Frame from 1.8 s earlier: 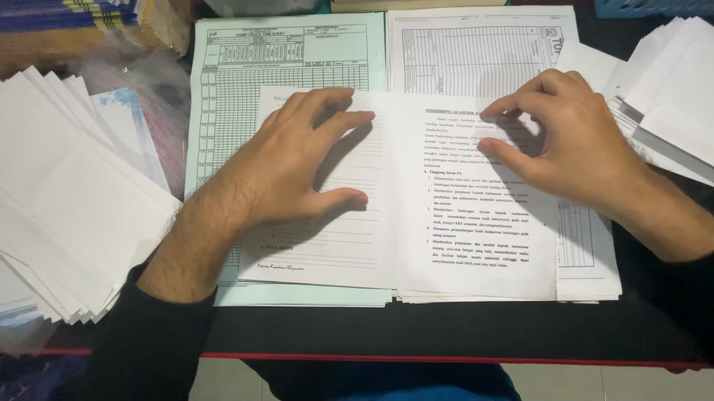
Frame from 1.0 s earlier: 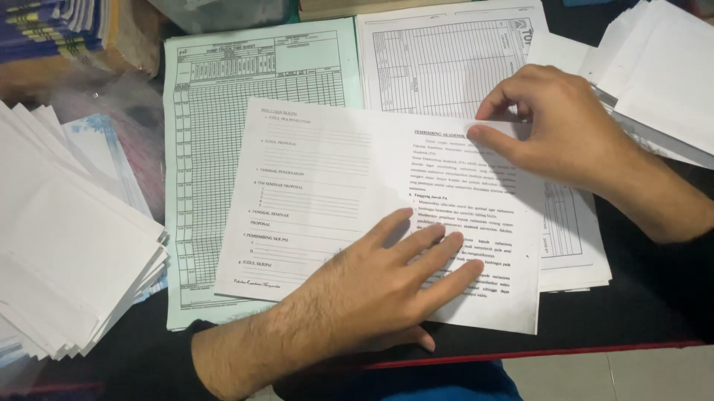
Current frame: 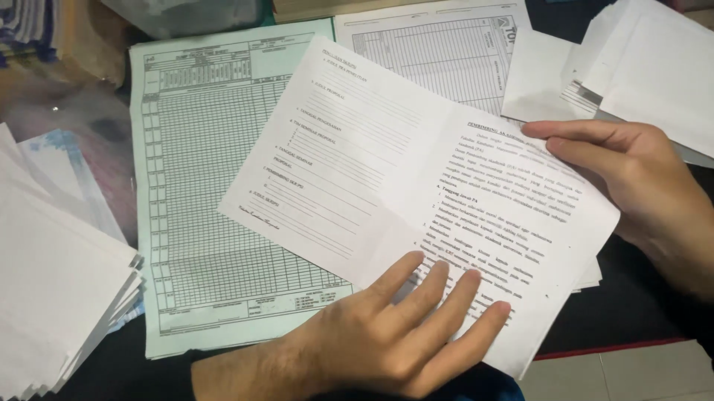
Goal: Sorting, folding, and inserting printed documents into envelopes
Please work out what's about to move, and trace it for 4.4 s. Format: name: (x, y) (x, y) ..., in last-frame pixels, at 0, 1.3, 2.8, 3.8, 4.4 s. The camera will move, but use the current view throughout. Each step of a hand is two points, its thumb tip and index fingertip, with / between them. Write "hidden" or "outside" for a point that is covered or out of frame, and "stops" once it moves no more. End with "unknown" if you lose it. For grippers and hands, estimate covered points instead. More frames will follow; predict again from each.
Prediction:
white printed sheet: (415, 200) (472, 160) (458, 163) stops
left hand: (491, 320)/(499, 308) (428, 235)/(442, 230) (406, 246)/(393, 100) (399, 251)/(396, 95) (396, 248)/(397, 91)
right hand: (547, 147)/(526, 132) (579, 223)/(570, 218) (496, 219)/(470, 174) (510, 277)/(431, 111) (500, 238)/(438, 108)

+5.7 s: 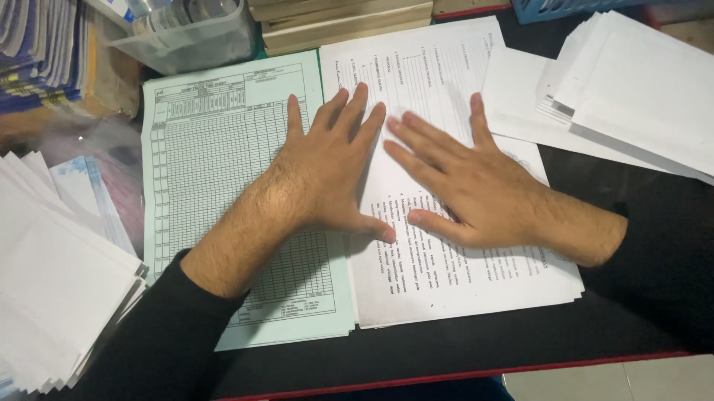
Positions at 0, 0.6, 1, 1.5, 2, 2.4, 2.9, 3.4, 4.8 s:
white envelope: (653, 95) (653, 95) (653, 95) (653, 95) (683, 132) (508, 189) (411, 207) (408, 223) (424, 220)
left hand: (398, 244)/(382, 104) (396, 246)/(383, 104) (400, 242)/(385, 104) (429, 247)/(428, 124) (423, 245)/(422, 125) (499, 243)/(488, 208) (371, 198)/(334, 128) (368, 216)/(324, 144) (370, 222)/(359, 233)
right hand: (408, 217)/(383, 141) (482, 266)/(446, 204) (533, 325)/(546, 202) (642, 202)/(678, 139) outside (583, 236)/(561, 201) (452, 202)/(482, 94) (449, 187)/(425, 189) (440, 206)/(416, 177)

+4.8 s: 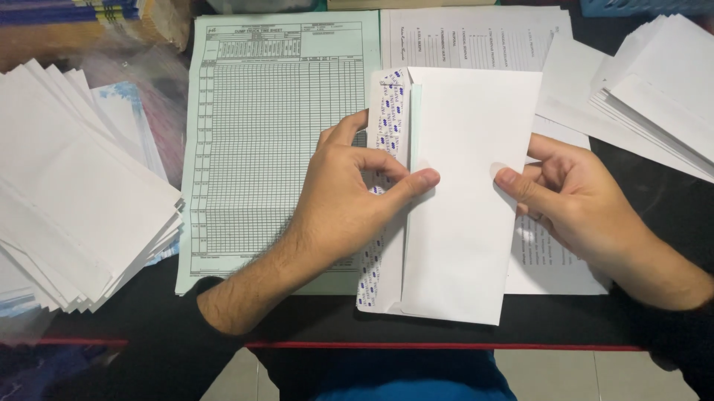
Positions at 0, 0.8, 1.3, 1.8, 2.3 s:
white envelope: (463, 195) (592, 137) (490, 143) (487, 160) (443, 166)
folded green form: (417, 139) (398, 194) (398, 194) (398, 194) hidden
left hand: (430, 181)/(413, 192) (389, 153)/(362, 142) (410, 146)/(406, 150) (414, 158)/(422, 156) (371, 192)/(389, 157)
right hand: (498, 176)/(471, 148) (639, 89)/(643, 53) (526, 165)/(514, 93) (512, 174)/(498, 105) (535, 186)/(502, 111)

